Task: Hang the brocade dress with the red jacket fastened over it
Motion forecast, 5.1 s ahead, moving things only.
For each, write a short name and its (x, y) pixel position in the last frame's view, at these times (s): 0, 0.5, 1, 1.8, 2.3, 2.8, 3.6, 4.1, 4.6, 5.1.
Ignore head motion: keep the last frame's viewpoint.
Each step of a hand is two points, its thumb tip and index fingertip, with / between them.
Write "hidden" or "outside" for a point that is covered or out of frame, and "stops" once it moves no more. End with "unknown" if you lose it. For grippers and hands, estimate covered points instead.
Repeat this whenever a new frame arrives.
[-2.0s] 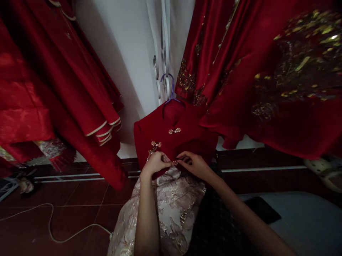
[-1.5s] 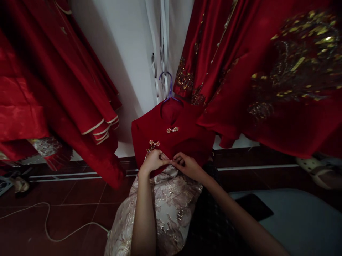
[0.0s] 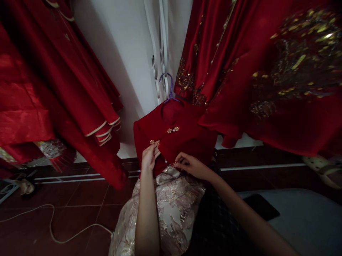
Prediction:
red jacket with flower clasps: (174, 138) (176, 139) (176, 141) (175, 142) (172, 118) (169, 126) (147, 150) stops
pink brocade dress: (163, 211) (163, 211) (163, 211) (163, 211) (163, 211) (163, 211) (165, 193) (164, 196) (164, 197) (166, 201)
right hand: (175, 165)/(177, 164) (188, 174)/(187, 171) (199, 174)/(199, 172) (164, 119)/(169, 114) (189, 117)/(197, 116) (210, 114)/(208, 117) (218, 111)/(215, 109) (212, 137)/(209, 136) (234, 118)/(231, 117) (212, 112)/(210, 111)

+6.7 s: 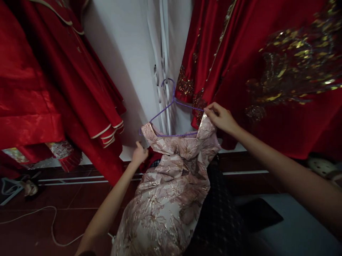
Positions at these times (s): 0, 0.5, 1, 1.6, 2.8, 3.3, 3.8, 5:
red jacket with flower clasps: (150, 158) (138, 158) (146, 148) (144, 144) (166, 121) (179, 125) (188, 126) (177, 137)
pink brocade dress: (169, 191) (169, 190) (172, 191) (170, 188) (166, 210) stops
left hand: (146, 148)/(142, 142) (139, 126)/(139, 132) (163, 109)/(161, 110) (161, 107)/(159, 112) (162, 108)/(161, 114) (166, 108)/(164, 115) (165, 111)/(165, 112) (177, 140)/(175, 134)
right hand: (205, 110)/(207, 112) (206, 110)/(207, 112) (201, 115)/(203, 117) (196, 114)/(205, 121) (182, 119)/(184, 113) (242, 112)/(238, 108) (221, 108)/(219, 113) (182, 139)/(186, 132)

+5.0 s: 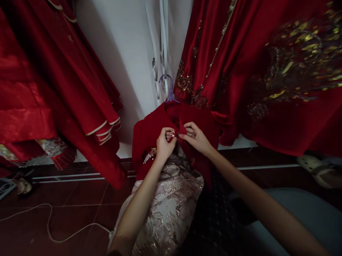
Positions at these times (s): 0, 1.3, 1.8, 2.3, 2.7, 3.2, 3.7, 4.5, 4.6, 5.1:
left hand: (175, 138)/(173, 132) (177, 139)/(178, 137) (177, 140)/(178, 142) (181, 159)/(177, 143) (184, 155)/(186, 159) (164, 150)/(163, 151) (176, 159)/(177, 159) (155, 147)/(153, 143) (155, 147)/(154, 143) (156, 148)/(156, 144)
right hand: (181, 137)/(184, 130) (182, 136)/(178, 129) (182, 139)/(181, 125) (184, 152)/(184, 133) (192, 156)/(186, 146) (193, 161)/(191, 147) (178, 160)/(176, 153) (167, 147)/(170, 142) (163, 145)/(165, 140) (161, 145)/(160, 142)

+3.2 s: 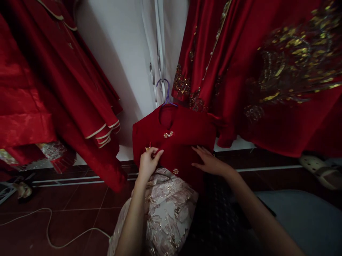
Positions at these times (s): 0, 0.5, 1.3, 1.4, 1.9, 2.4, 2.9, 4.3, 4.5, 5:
left hand: (162, 152)/(161, 154) (174, 161)/(175, 161) (154, 149)/(152, 145) (154, 150)/(152, 145) (155, 150)/(154, 146) (153, 167)/(151, 161) (156, 173)/(155, 167) (176, 171)/(174, 167) stops
right hand: (192, 162)/(190, 149) (176, 162)/(174, 155) (166, 150)/(168, 144) (161, 147)/(163, 142) (160, 147)/(158, 144) (170, 162)/(171, 159) (171, 173)/(173, 171) (178, 165)/(175, 164) stops

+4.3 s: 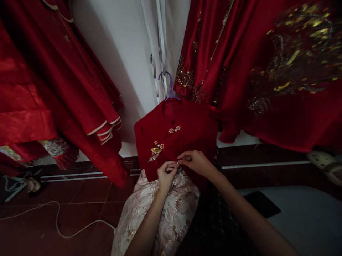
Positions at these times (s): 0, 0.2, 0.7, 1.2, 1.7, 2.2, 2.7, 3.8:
left hand: (178, 167)/(176, 163) (178, 167)/(176, 163) (178, 168)/(176, 163) (174, 167)/(171, 163) (179, 167)/(177, 163) (178, 166)/(175, 164) (160, 146)/(162, 145) (179, 131)/(176, 129)
right hand: (180, 162)/(177, 160) (179, 162)/(177, 160) (180, 162)/(177, 161) (185, 161)/(181, 154) (185, 164)/(185, 160) (181, 164)/(180, 162) (186, 164)/(185, 162) (205, 166)/(205, 164)

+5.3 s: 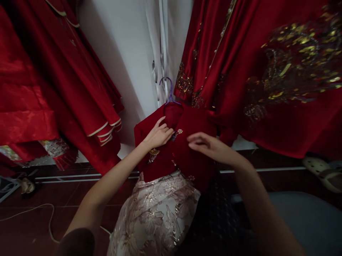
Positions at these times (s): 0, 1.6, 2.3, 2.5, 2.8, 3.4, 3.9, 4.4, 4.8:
red jacket with flower clasps: (175, 144) (146, 167) (137, 157) stops
pink brocade dress: (156, 213) (156, 213) (167, 192) (166, 192) (165, 193) (164, 194) (161, 194) (159, 196) (159, 199)
left hand: (174, 135)/(173, 136) (148, 165)/(146, 160) (148, 123)/(145, 130) (143, 125)/(143, 131) (142, 145)/(142, 148) (178, 143)/(181, 140) (177, 145)/(178, 144) (177, 147)/(178, 148) (185, 143)/(186, 144)
right hand: (190, 147)/(187, 141) (212, 115)/(210, 119) (212, 118)/(207, 114) (216, 122)/(212, 118) (213, 137)/(210, 135) (228, 122)/(228, 120) (230, 121)/(228, 118) (229, 119)/(227, 117) (207, 112)/(204, 110)

